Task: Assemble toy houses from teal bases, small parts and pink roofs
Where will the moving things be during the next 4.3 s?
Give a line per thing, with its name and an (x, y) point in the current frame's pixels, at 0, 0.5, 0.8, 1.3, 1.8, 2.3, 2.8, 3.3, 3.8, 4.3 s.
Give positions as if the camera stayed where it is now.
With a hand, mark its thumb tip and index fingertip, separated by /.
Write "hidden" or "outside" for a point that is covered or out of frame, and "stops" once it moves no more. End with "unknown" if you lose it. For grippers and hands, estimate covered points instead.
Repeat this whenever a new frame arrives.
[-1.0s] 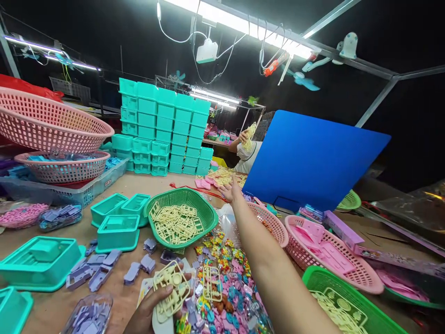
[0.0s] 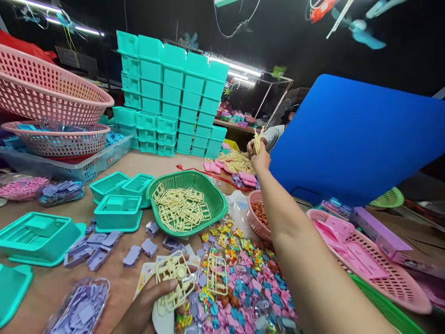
cream plastic accessory frames: (175, 280) (166, 263) (167, 238) (123, 248) (140, 287) (163, 289) (129, 333) (146, 320) (164, 322) (147, 315)
bundle of cream plastic frames: (257, 142) (255, 163) (239, 180) (227, 211) stops
single cream plastic frame: hidden hidden hidden hidden hidden hidden hidden hidden (178, 321) (197, 290)
dark green oval basket: (186, 203) (186, 203) (186, 203) (186, 203) (172, 214) stops
left hand: (181, 283)/(184, 258) (175, 260)/(176, 237) (172, 234)/(176, 221) (130, 246)/(135, 225) (151, 286)/(155, 255) (146, 265)/(175, 250) (114, 306)/(146, 285) (119, 294)/(168, 274) (145, 310)/(159, 296) (144, 306)/(145, 296)
right hand: (253, 156)/(258, 145) (249, 180)/(254, 162) (230, 187)/(231, 175) (223, 197)/(225, 196) (210, 211)/(206, 210) (216, 213)/(223, 208) (221, 218)/(221, 208) (142, 325)/(159, 270) (176, 323)/(175, 301) (200, 284)/(195, 274)

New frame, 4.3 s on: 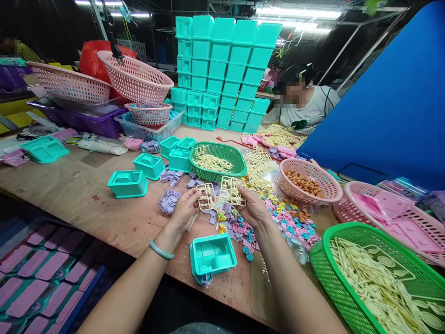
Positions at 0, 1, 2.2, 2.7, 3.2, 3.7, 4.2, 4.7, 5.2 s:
cream plastic accessory frames: (206, 197) (157, 222) (160, 223) (181, 212) (187, 215) (204, 204) (209, 260) (207, 262) (237, 253)
sticker sheet: hidden (192, 224) (176, 236) (195, 215) (196, 209) (205, 204) hidden hidden hidden
left hand: (204, 192)/(204, 190) (159, 217)/(160, 208) (170, 224)/(168, 215) (182, 205)/(178, 198) (187, 202)/(185, 198) (204, 199)/(201, 191) (213, 282)/(207, 226) (212, 277)/(207, 224) (219, 238)/(218, 229)
right hand: (235, 185)/(231, 187) (196, 223)/(193, 220) (193, 203)/(194, 201) (198, 212)/(208, 217) (197, 211)/(206, 215) (207, 207)/(205, 196) (218, 257)/(213, 258) (213, 275)/(205, 243) (226, 255)/(224, 220)

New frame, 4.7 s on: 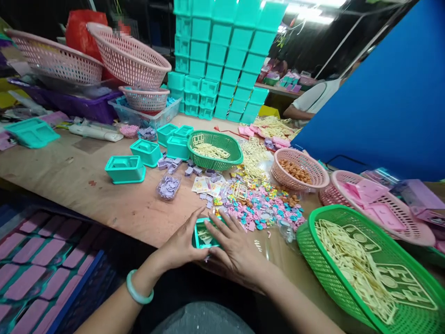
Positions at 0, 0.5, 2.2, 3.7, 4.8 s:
cream plastic accessory frames: (207, 237) (235, 227) (235, 227) (235, 227) hidden
teal toy house base: (209, 235) (214, 230) hidden (219, 234) (219, 234)
bunch of pink roofs: hidden hidden (380, 185) (277, 185) (273, 192)
pink roof: hidden hidden hidden (261, 179) (232, 225)
left hand: (210, 252)/(205, 206) (217, 217)/(215, 211) (382, 166)/(371, 168) (260, 166)/(256, 166) (230, 201)/(225, 205)
right hand: (210, 249)/(204, 223) (224, 231)/(223, 201) (397, 186)/(399, 178) (294, 201)/(290, 195) (228, 241)/(226, 202)

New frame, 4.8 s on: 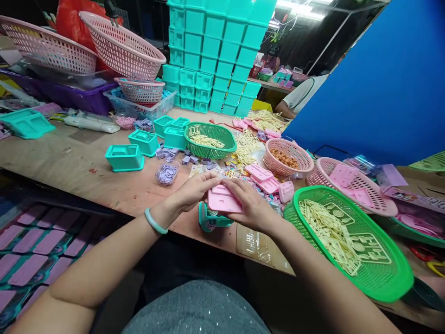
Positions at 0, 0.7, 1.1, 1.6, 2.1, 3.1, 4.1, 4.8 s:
teal toy house base: (214, 218) (216, 222) (213, 223) (200, 216) (201, 212) (204, 209) (202, 210) (188, 208)
pink roof: (224, 199) (217, 207) (218, 205) (198, 195) (197, 193) (202, 191) (203, 191) (189, 188)
small brown toy figure: hidden hidden hidden hidden hidden hidden (217, 203) (202, 202)
left hand: (222, 178)/(218, 183) (209, 206)/(211, 191) (213, 219)/(209, 192) (193, 200)/(191, 192) (191, 196)/(189, 191) (197, 192)/(194, 189) (197, 190)/(192, 186) (182, 187)/(181, 187)
right hand: (221, 215)/(219, 180) (213, 232)/(211, 193) (222, 223)/(223, 189) (243, 189)/(237, 190) (240, 185)/(239, 188) (244, 189)/(238, 187) (253, 210)/(246, 198) (222, 226)/(220, 220)

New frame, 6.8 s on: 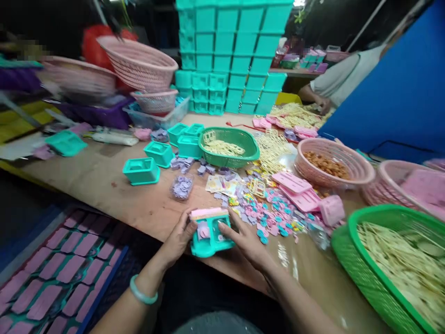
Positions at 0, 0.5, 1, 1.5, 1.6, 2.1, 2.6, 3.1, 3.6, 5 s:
teal toy house base: (211, 236) (103, 205) (114, 159) stops
teal toy house base: (141, 171) (141, 171) (141, 171) (182, 218) (186, 224) (190, 222) (193, 224) (206, 232) (209, 231) (204, 228)
pink roof: (209, 214) (80, 196) (106, 149) stops
small lilac toy part: hidden hidden hidden hidden hidden hidden (233, 217) (215, 235) (219, 231) (205, 227)
left hand: (196, 220)/(198, 209) (94, 199)/(63, 195) (147, 169)/(117, 159) (159, 218)/(168, 207) (173, 219)/(176, 212) (179, 219)/(176, 213) (183, 222)/(178, 213) (205, 234)/(194, 218) (210, 235)/(199, 218) (203, 224)/(189, 206)
right hand: (221, 226)/(218, 207) (181, 232)/(175, 214) (162, 202)/(153, 194) (193, 235)/(191, 212) (208, 244)/(195, 226) (226, 204)/(226, 204) (231, 206)/(226, 208) (216, 234)/(212, 233) (219, 231)/(216, 235) (242, 220)/(238, 215)

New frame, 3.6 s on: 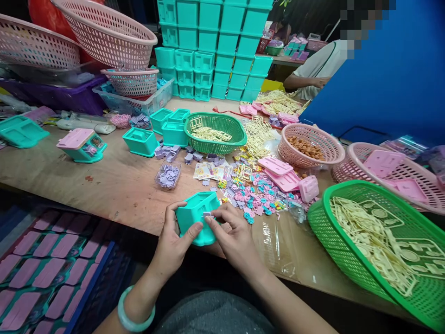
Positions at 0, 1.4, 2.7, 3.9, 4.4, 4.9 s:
teal toy house base: (198, 218) (193, 215) (204, 218) (208, 223) (206, 222) (206, 226)
small lilac toy part: (208, 216) (193, 214) (203, 214) (209, 221) (206, 218) (202, 224)
clear plastic window cover: hidden hidden (277, 229) (229, 216) (223, 217) hidden
left hand: (199, 221)/(187, 206) (191, 211)/(177, 195) (204, 206)/(195, 199) (208, 216)/(194, 200) (207, 214)/(193, 199) (201, 222)/(190, 201)
right hand: (208, 217)/(206, 220) (231, 204)/(226, 199) (265, 215)/(256, 198) (233, 205)/(234, 214) (224, 218)/(225, 211) unknown

